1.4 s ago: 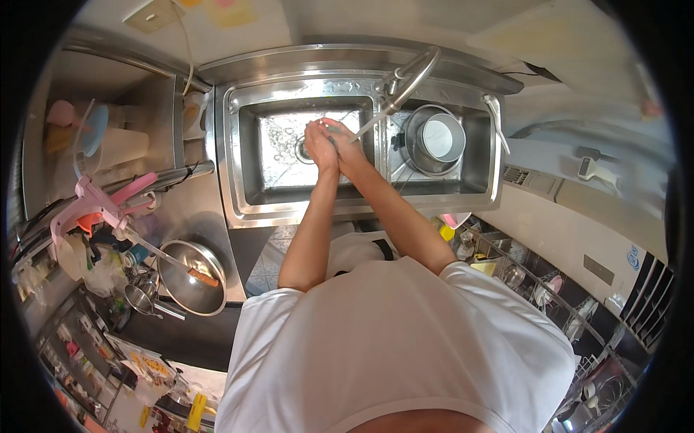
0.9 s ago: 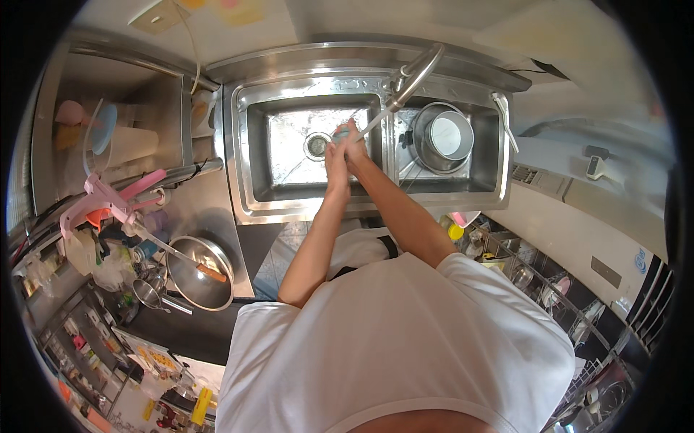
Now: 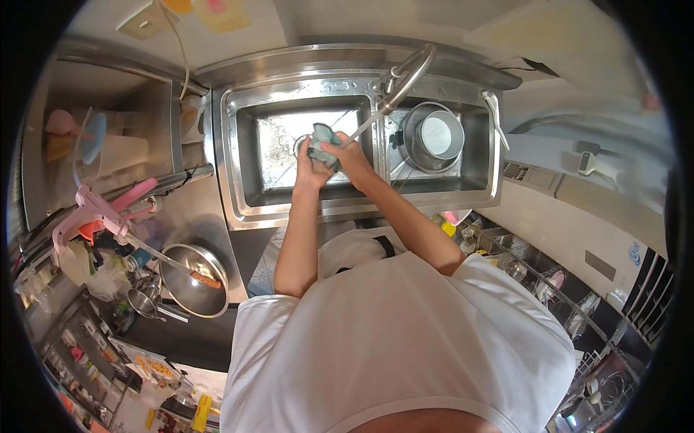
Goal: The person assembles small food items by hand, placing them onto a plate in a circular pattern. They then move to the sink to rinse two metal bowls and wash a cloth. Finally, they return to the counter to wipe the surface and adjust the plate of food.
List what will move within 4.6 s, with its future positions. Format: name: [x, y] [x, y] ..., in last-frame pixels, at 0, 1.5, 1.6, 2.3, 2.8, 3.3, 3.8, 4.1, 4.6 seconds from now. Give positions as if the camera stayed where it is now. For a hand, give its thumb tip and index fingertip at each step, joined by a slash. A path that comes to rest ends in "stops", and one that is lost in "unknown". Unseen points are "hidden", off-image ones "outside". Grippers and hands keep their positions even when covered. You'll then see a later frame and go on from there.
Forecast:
green cleaning cloth: [323, 146] [331, 143] [332, 139] [335, 139] [338, 139] [328, 135] [335, 143] [332, 152] [327, 154]
left hand: [309, 136]/[326, 136] [321, 129]/[336, 122] [321, 128]/[332, 117] [321, 119]/[332, 107] [332, 121]/[346, 114] [309, 124]/[318, 119] [328, 135]/[339, 136] [317, 142]/[326, 140] [310, 148]/[328, 145]
right hand: [323, 144]/[323, 139] [335, 129]/[331, 125] [326, 143]/[321, 138] [324, 145]/[316, 135] [340, 124]/[335, 113] [324, 130]/[317, 123] [336, 118]/[329, 129] [333, 139]/[340, 132] [329, 138]/[330, 142]

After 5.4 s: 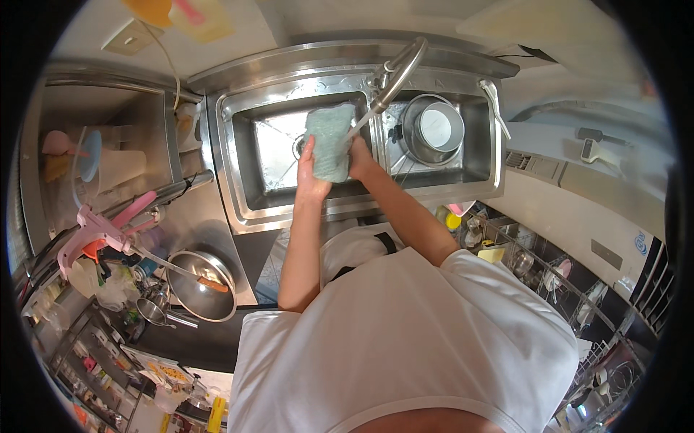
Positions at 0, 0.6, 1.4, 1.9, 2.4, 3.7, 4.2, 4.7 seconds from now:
green cleaning cloth: [330, 142] [332, 138] hidden hidden hidden [344, 132] hidden hidden
left hand: [308, 138]/[324, 131] [324, 128]/[333, 116] [329, 124]/[338, 112] [310, 116]/[326, 104] [328, 121]/[344, 111] [333, 113]/[339, 112] [425, 110]/[418, 102] [452, 106]/[451, 114]
right hand: [345, 124]/[326, 128] [326, 149]/[330, 146] [326, 124]/[320, 114] [319, 150]/[312, 138] [335, 129]/[328, 117] [383, 82]/[399, 78] [428, 117]/[417, 107] [459, 105]/[443, 110]

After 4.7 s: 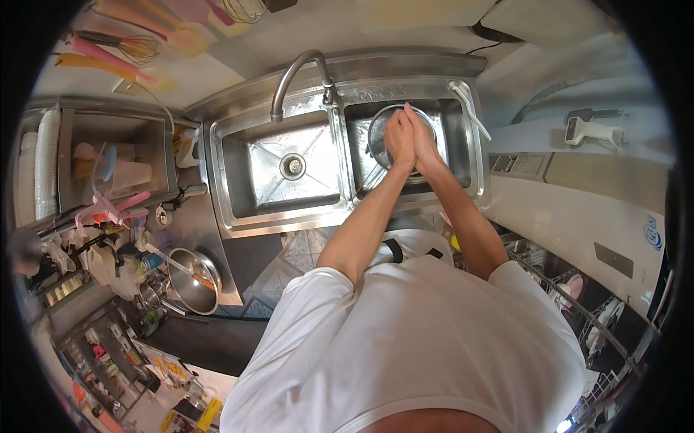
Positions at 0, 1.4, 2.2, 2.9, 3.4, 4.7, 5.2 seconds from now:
green cleaning cloth: hidden [411, 158] [316, 278] [256, 335] [250, 356] [242, 393] [242, 393]
left hand: [404, 110]/[410, 120] [333, 186]/[318, 180] [336, 318]/[333, 290] [224, 377]/[216, 367] [237, 381]/[229, 373] [301, 400]/[304, 397] [298, 395]/[301, 393]
right hand: [409, 108]/[397, 116] [416, 145]/[409, 140] [325, 276]/[316, 270] [240, 342]/[240, 345] [215, 414]/[226, 418] [266, 392]/[267, 392] [272, 391]/[272, 391]

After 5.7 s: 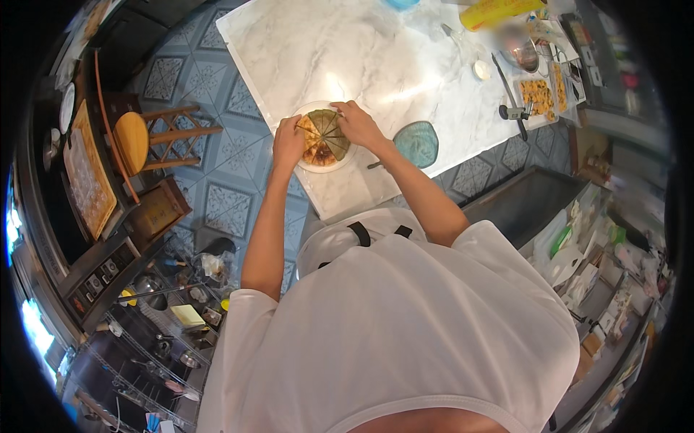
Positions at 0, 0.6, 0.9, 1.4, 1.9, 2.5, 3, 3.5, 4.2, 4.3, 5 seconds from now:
green cleaning cloth: [415, 144] [415, 144] [415, 144] [415, 144] [415, 144] [415, 144] [415, 144] [402, 162] [396, 174] [401, 159] [417, 145]
left hand: [298, 129]/[299, 117] [306, 123]/[311, 112] [310, 143]/[301, 107] [316, 168]/[310, 120] [311, 166]/[296, 121] [314, 165]/[290, 133] [313, 168]/[289, 136] [391, 164]/[394, 162] [382, 184]/[388, 178] [361, 185]/[369, 177] [297, 142]/[300, 135]
right hand: [341, 118]/[335, 107] [333, 116]/[324, 108] [342, 144]/[342, 105] [350, 157]/[336, 111] [352, 153]/[345, 110] [349, 156]/[349, 119] [352, 157]/[356, 120] [408, 170]/[415, 155] [407, 174]/[410, 170] [412, 163]/[418, 153] [379, 153]/[381, 144]

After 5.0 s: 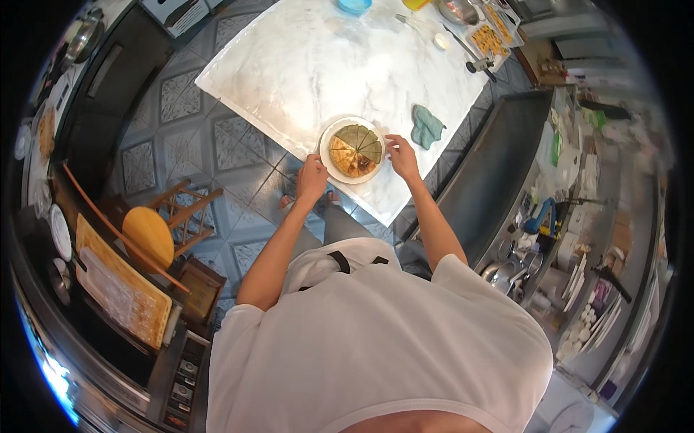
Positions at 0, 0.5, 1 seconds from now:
green cleaning cloth: [426, 126] [426, 126] [386, 160]
white plate of food wedges: [352, 149] [358, 120] [379, 71]
left hand: [323, 167]/[320, 160] [330, 132]/[331, 127] [245, 120]/[250, 117]
right hand: [395, 146]/[393, 138] [391, 139]/[388, 132] [390, 178]/[400, 158]

